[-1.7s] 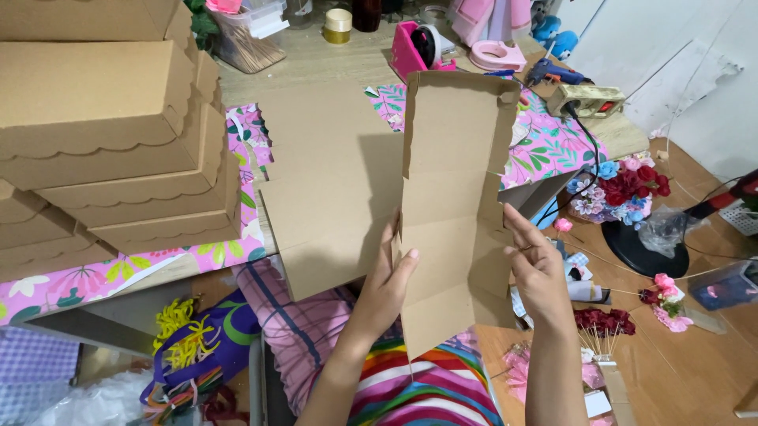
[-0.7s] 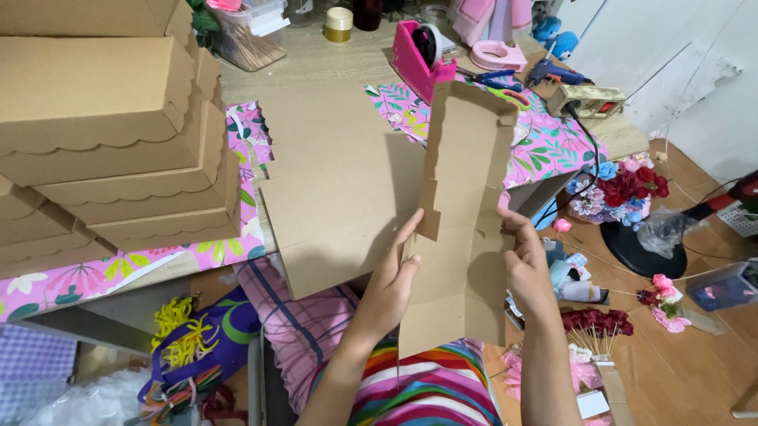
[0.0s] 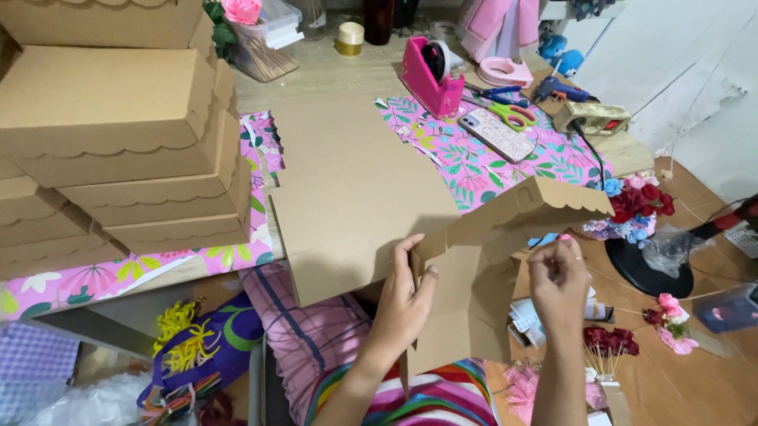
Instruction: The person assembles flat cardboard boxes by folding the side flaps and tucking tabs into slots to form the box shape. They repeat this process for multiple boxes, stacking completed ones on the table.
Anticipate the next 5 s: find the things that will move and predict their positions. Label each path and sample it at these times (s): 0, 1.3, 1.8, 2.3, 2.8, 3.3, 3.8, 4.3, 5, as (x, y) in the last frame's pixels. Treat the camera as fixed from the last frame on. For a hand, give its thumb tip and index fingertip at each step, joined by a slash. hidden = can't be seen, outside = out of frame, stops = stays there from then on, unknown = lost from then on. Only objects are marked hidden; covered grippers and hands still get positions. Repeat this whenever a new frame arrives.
left hand: (431, 269)/(423, 239) (451, 266)/(443, 286) (456, 273)/(441, 285) (455, 268)/(443, 281) (452, 268)/(443, 280) (438, 263)/(424, 279) (443, 278)/(435, 244) (443, 275)/(428, 235) (436, 267)/(432, 227)
right hand: (539, 261)/(533, 269) (474, 275)/(470, 291) (473, 277)/(479, 275) (468, 281)/(473, 273) (466, 279)/(467, 266) (457, 266)/(460, 250) (452, 270)/(450, 253) (453, 270)/(450, 254) (489, 304)/(483, 288)

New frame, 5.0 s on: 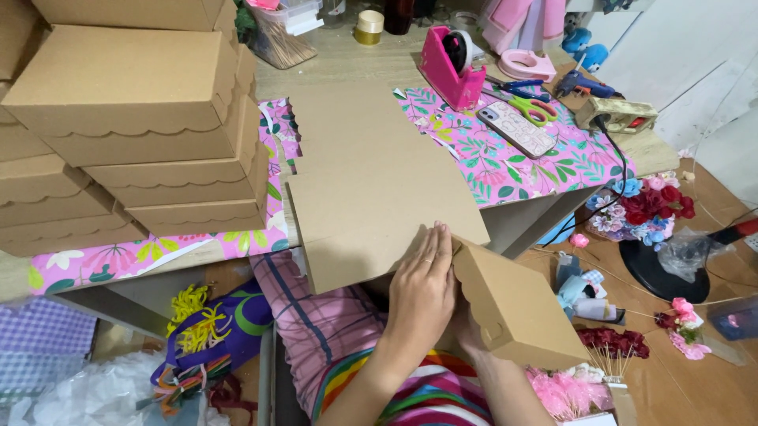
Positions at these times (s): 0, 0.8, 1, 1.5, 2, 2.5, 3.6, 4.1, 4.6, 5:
left hand: (448, 268)/(446, 227) (444, 270)/(453, 224) (454, 269)/(456, 222) (458, 268)/(450, 234) (450, 273)/(443, 237) (423, 256)/(418, 295) (524, 298)/(510, 252) (493, 252)/(488, 228) (518, 278)/(499, 250) (514, 289)/(506, 270)
right hand: (500, 306)/(494, 289) (481, 272)/(472, 253) (484, 272)/(475, 252) (466, 268)/(457, 254) (459, 273)/(452, 268) (493, 330)/(473, 321) (536, 286)/(598, 258) (529, 294)/(546, 260) (545, 281)/(546, 278) (536, 281)/(539, 287)

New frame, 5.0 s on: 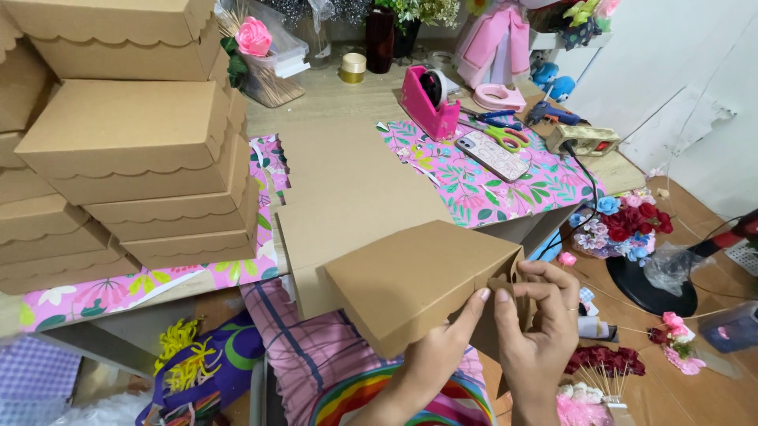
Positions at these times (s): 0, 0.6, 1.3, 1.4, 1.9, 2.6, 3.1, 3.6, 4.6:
left hand: (487, 297)/(477, 279) (487, 301)/(461, 270) (475, 295)/(458, 271) (476, 294)/(458, 271) (457, 287)/(456, 279) (433, 238)/(435, 229) (436, 237)/(454, 231) (500, 341)/(491, 261) (462, 330)/(491, 279)
right hand: (506, 288)/(509, 294) (494, 290)/(500, 295) (496, 291)/(497, 294) (494, 290)/(495, 291) (472, 293)/(469, 281) (469, 313)/(496, 247) (487, 359)/(465, 331) (546, 297)/(565, 284) (520, 295)/(534, 305)

